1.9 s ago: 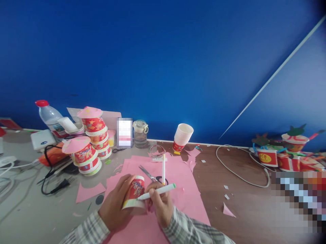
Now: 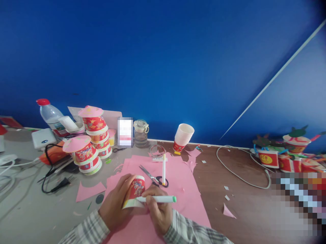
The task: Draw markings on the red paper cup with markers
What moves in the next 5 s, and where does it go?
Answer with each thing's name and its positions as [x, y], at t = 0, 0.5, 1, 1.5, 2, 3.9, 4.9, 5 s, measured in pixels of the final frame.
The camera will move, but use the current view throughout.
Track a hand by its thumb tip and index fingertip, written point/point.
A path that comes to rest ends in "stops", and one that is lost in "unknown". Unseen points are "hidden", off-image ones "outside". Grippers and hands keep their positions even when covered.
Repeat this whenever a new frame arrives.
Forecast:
white marker with green end: [156, 199] [156, 200] [155, 202] [155, 204] [157, 212] [157, 201] stops
right hand: [148, 194]/[142, 197] [148, 196]/[141, 197] [146, 198]/[140, 197] [145, 199]/[139, 198] [146, 208]/[141, 206] [148, 196]/[142, 197] stops

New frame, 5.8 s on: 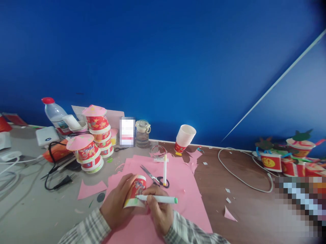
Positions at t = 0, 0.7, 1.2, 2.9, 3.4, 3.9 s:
white marker with green end: [159, 199] [161, 199] [160, 207] [159, 197] [155, 195] hidden
left hand: [138, 198]/[138, 176] [138, 199]/[137, 176] [139, 199]/[138, 176] [140, 199]/[134, 174] [141, 196]/[132, 171] [141, 197]/[127, 169]

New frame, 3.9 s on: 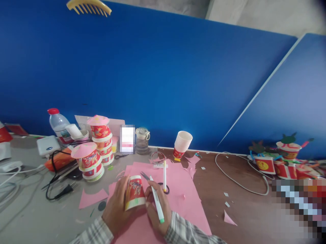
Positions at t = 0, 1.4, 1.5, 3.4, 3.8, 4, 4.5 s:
left hand: [142, 204]/[129, 176] [139, 205]/[134, 179] stops

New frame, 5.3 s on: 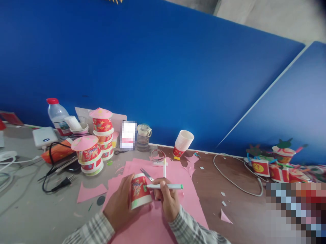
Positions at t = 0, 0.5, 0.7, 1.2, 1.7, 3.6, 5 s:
white marker with green end: [165, 186] [164, 192] [164, 195] [165, 188] [165, 192] [163, 198] [154, 207]

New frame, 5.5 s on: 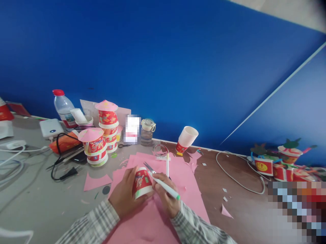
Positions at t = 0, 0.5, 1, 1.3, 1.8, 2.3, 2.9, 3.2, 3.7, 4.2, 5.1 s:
white marker with green end: [165, 187] [162, 179] [164, 181] [166, 179] [163, 179] [165, 179] [163, 180] [162, 180] [163, 180] [164, 182] [166, 182]
right hand: [157, 183]/[153, 177] [157, 178]/[152, 176] [160, 178]/[154, 184] [163, 175]/[155, 182] [159, 177]/[154, 178] [160, 176]/[155, 179] [158, 176]/[153, 178] [156, 177]/[152, 180] [158, 177]/[154, 181] [159, 178]/[153, 184] [162, 178]/[156, 185]

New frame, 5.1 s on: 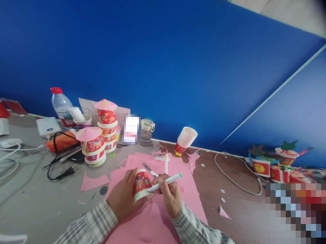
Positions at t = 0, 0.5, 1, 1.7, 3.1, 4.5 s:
white marker with green end: [165, 183] [161, 184] [163, 184] [164, 181] [165, 183] [185, 162]
right hand: [161, 179]/[155, 186] [156, 181]/[151, 185] [157, 180]/[153, 187] [160, 176]/[155, 184] [161, 177]/[155, 187] [181, 159]/[180, 151]

